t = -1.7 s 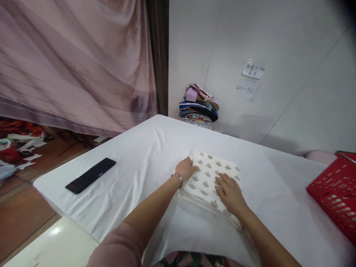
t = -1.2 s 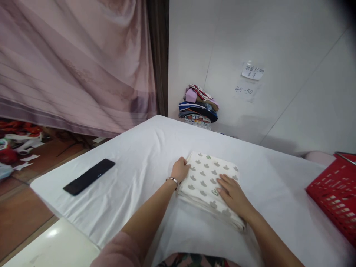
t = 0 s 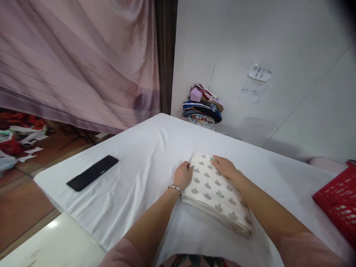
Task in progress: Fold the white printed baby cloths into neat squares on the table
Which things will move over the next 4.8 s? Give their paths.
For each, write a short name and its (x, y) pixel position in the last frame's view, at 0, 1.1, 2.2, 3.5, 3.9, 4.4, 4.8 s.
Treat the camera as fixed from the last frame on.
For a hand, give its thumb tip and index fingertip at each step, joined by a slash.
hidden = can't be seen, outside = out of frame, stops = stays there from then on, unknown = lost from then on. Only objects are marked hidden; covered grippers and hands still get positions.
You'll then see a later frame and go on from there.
folded white printed baby cloth: (216, 190) (215, 192) (216, 192) (218, 175) stops
left hand: (192, 166)/(191, 168) (195, 167)/(196, 167) (192, 167)/(192, 165) (200, 177)/(200, 171) (207, 194)/(205, 184) stops
right hand: (212, 161)/(213, 160) (201, 154)/(201, 151) (206, 172)/(204, 163) (249, 206)/(248, 195) (246, 200)/(244, 190) (243, 198)/(241, 185) (246, 200)/(240, 186)

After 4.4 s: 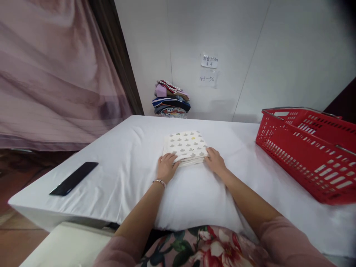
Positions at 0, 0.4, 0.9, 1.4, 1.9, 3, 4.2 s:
left hand: (179, 162)/(178, 157) (178, 162)/(178, 157) (167, 163)/(173, 156) (163, 168)/(172, 160) (176, 165)/(178, 158) (163, 155)/(164, 157) (166, 154)/(167, 157)
right hand: (208, 157)/(205, 149) (210, 158)/(205, 150) (205, 158)/(200, 153) (204, 160)/(199, 154) (189, 166)/(184, 157) (172, 157)/(169, 154) (173, 158)/(170, 155)

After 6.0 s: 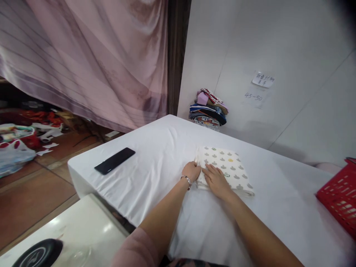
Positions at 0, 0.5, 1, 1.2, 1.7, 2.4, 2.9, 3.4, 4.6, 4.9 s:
folded white printed baby cloth: (224, 168) (224, 168) (224, 169) (223, 168) (223, 168) (222, 168) (222, 170) (227, 168) (234, 184) (235, 184)
left hand: (198, 168)/(199, 170) (198, 167)/(198, 169) (199, 163)/(199, 164) (199, 162)/(198, 163) (198, 162)/(197, 163) (197, 160)/(196, 158) (200, 161)/(195, 157) (214, 174)/(212, 177) (204, 202)/(205, 198) (214, 187)/(205, 197)
right hand: (207, 176)/(202, 169) (207, 170)/(202, 163) (204, 172)/(200, 164) (203, 173)/(200, 165) (204, 160)/(202, 153) (201, 159)/(198, 153) (239, 173)/(246, 167) (241, 157)/(241, 151) (264, 225)/(249, 205) (268, 204)/(264, 196)

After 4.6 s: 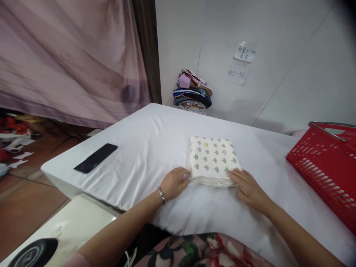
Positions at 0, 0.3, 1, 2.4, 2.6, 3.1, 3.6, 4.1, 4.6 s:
left hand: (189, 181)/(190, 177) (197, 166)/(190, 176) (195, 159)/(189, 163) (196, 174)/(200, 172) (199, 174)/(202, 173) (199, 171)/(201, 170) (201, 176)/(201, 173) (201, 171)/(200, 171) (201, 177)/(201, 172)
right hand: (240, 189)/(228, 176) (243, 171)/(242, 166) (234, 170)/(233, 166) (224, 182)/(219, 175) (224, 181)/(219, 176) (230, 178)/(222, 172) (225, 184)/(220, 177) stops

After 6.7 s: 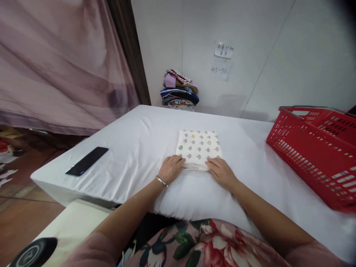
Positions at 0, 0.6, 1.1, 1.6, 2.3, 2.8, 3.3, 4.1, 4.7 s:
folded white printed baby cloth: (199, 149) (200, 150) (198, 150) (198, 150) (198, 150) (198, 150) (188, 145) stops
left hand: (184, 165)/(186, 161) (190, 159)/(189, 153) (191, 163)/(189, 154) (193, 143)/(187, 136) (192, 144)/(187, 137) (185, 148)/(179, 148) (174, 138)/(170, 133) (196, 169)/(197, 156) (196, 161)/(198, 157)
right hand: (211, 167)/(204, 163) (212, 169)/(204, 165) (200, 151)/(200, 142) (199, 154)/(200, 146) (202, 139)/(205, 133) (214, 151)/(217, 143) (208, 151)/(208, 143) (221, 142)/(222, 140) (214, 146)/(215, 143)

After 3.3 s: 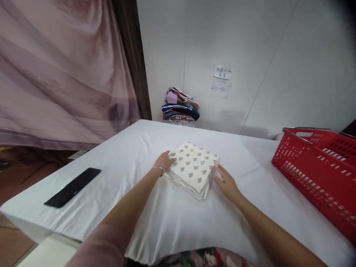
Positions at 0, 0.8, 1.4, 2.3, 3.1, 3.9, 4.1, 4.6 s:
left hand: (176, 158)/(172, 152) (200, 199)/(201, 182) (201, 189)/(203, 183) (201, 194)/(204, 181) (170, 195)/(179, 183) (185, 187)/(183, 184) (185, 185)/(184, 185) (189, 185)/(190, 178)
right hand: (213, 175)/(212, 165) (227, 164)/(226, 161) (218, 169)/(219, 164) (218, 168)/(221, 162) (214, 173)/(211, 163) stops

